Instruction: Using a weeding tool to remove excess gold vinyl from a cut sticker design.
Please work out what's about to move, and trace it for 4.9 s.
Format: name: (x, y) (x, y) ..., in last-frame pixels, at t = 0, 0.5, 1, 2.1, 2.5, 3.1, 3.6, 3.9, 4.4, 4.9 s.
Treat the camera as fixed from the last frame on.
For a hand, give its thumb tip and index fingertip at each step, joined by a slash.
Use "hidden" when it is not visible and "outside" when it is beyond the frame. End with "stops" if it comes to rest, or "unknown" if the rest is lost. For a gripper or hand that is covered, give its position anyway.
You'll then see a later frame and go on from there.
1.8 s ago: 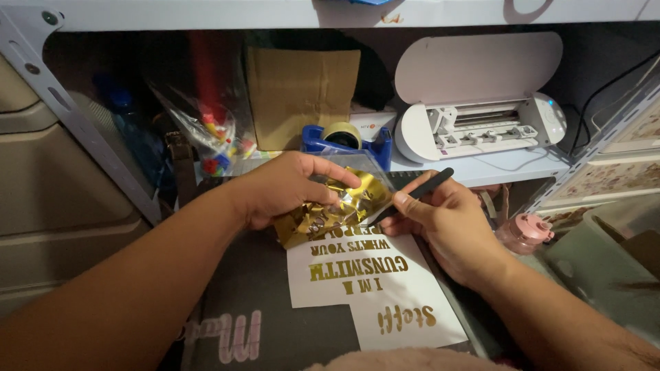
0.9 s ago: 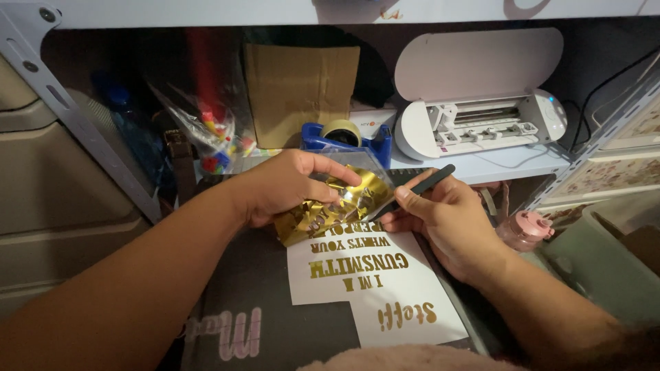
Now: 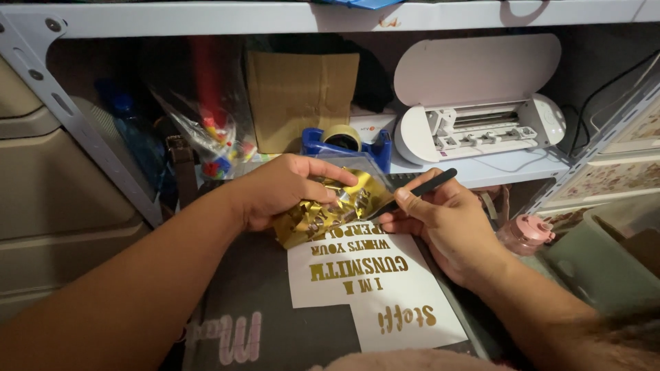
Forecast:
black weeding tweezers: (414, 195) (416, 194) (393, 193) (388, 196) (385, 198) stops
right hand: (399, 192)/(408, 194) (400, 189)/(413, 196) (377, 194)/(387, 196) (370, 198)/(379, 198) (367, 200)/(376, 201) (366, 202)/(375, 200) stops

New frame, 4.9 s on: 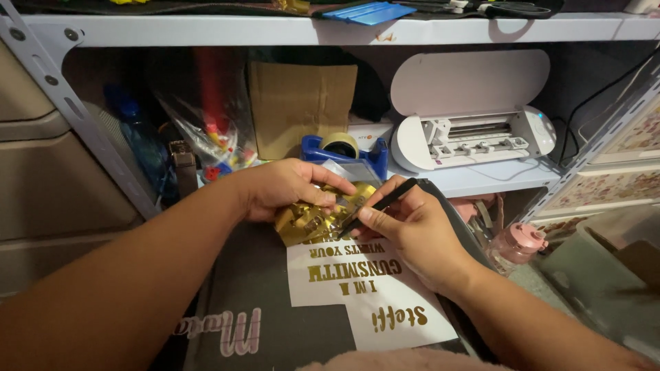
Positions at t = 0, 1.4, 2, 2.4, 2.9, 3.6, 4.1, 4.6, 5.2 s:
black weeding tweezers: (377, 207) (377, 198) (385, 198) (382, 207) (386, 205) (392, 200) (391, 202) (385, 208) (383, 205)
left hand: (334, 201)/(354, 193) (314, 232)/(310, 176) (306, 222)/(303, 180) (306, 223)/(311, 188) (308, 216)/(310, 187) (309, 213)/(314, 185) (312, 211)/(316, 186) (311, 211)/(317, 186) (310, 212)/(312, 184)
right hand: (361, 211)/(372, 210) (364, 194)/(367, 194) (369, 200)/(375, 194) (368, 215)/(377, 202) (373, 212)/(385, 201) (391, 192)/(395, 195) (384, 202)/(389, 199) (375, 211)/(385, 209) (370, 207)/(382, 208)

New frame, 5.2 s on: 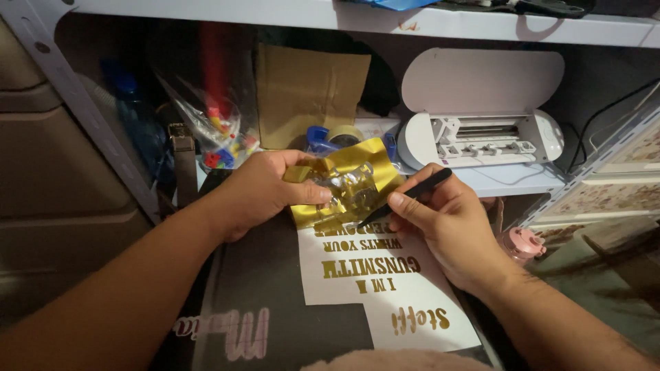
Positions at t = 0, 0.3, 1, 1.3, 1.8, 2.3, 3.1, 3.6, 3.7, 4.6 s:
gold vinyl sticker sheet with white backing: (366, 246) (365, 246) (366, 245) (364, 248) (368, 261) (371, 249) (366, 244) stops
black weeding tweezers: (406, 196) (405, 199) (408, 195) (416, 195) (433, 189) (433, 187) (404, 195) (398, 196) stops
left hand: (332, 198)/(331, 170) (330, 198)/(330, 169) (329, 192)/(330, 166) (330, 203)/(334, 186) (336, 235)/(362, 191) (335, 211)/(345, 183) (330, 192)/(326, 178) (329, 188)/(327, 173) (330, 189)/(328, 173) (332, 194)/(330, 180)
right hand: (392, 197)/(405, 199) (391, 199)/(401, 201) (399, 194)/(407, 194) (408, 189)/(419, 192) (430, 184)/(436, 189) (432, 177)/(433, 179) (389, 193)/(395, 191) (382, 192)/(388, 193) (381, 191)/(386, 191) (384, 187)/(388, 193)

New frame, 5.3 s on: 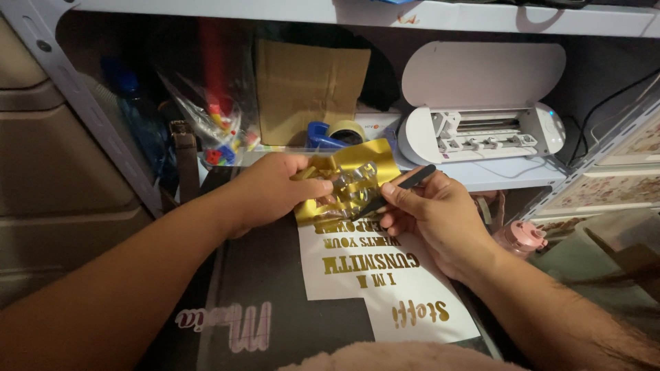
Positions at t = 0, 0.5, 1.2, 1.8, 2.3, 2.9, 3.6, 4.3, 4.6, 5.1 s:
gold vinyl sticker sheet with white backing: (367, 242) (367, 242) (367, 242) (368, 243) (355, 186) (399, 224) (388, 211) (381, 218) stops
black weeding tweezers: (395, 191) (394, 190) (393, 191) (403, 185) (480, 221) (484, 193) (455, 281) (477, 254) (473, 256) (478, 226)
left hand: (333, 188)/(329, 189) (347, 213)/(344, 186) (324, 202)/(332, 173) (329, 189)/(328, 172) (313, 155)/(288, 128) (388, 228)/(358, 221) (385, 285)/(367, 257) (365, 256)/(359, 251) (371, 245)/(359, 253) (362, 239)/(350, 254)
right hand: (383, 186)/(386, 194) (382, 186)/(386, 193) (383, 185)/(387, 189) (399, 168)/(403, 181) (516, 187)/(496, 207) (498, 163)/(489, 184) (438, 205)/(438, 249) (464, 186)/(461, 228) (459, 188)/(457, 228) (512, 163)/(462, 225)

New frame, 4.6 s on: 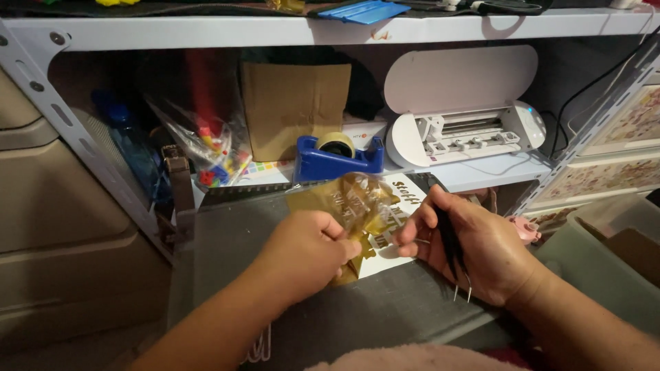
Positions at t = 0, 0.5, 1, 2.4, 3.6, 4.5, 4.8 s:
black weeding tweezers: (452, 247) (452, 220) (444, 263) (436, 268) (437, 263) (426, 264) (421, 269)
left hand: (358, 246)/(347, 254) (349, 241)/(339, 256) (354, 244)/(342, 259) (352, 246)/(347, 261) (346, 244)/(340, 252) stops
right hand: (435, 186)/(435, 224) (476, 161)/(438, 220) (409, 268)/(439, 261) (400, 267)/(428, 273) (405, 260)/(432, 265) (397, 255)/(432, 268) (392, 263)/(416, 284)

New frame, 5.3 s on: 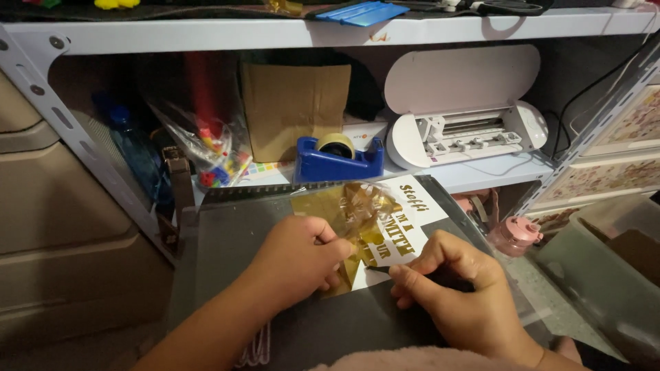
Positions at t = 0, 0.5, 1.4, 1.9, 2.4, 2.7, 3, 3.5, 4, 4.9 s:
left hand: (347, 248)/(338, 260) (345, 246)/(335, 260) (344, 239)/(335, 253) (341, 239)/(336, 252) (340, 240)/(336, 253) (339, 241)/(337, 254) (337, 241)/(335, 253) stops
right hand: (393, 268)/(424, 287) (405, 261)/(438, 281) (396, 263)/(432, 280) (401, 260)/(433, 277) (400, 262)/(433, 277) (396, 264)/(426, 279) (393, 264)/(424, 282) stops

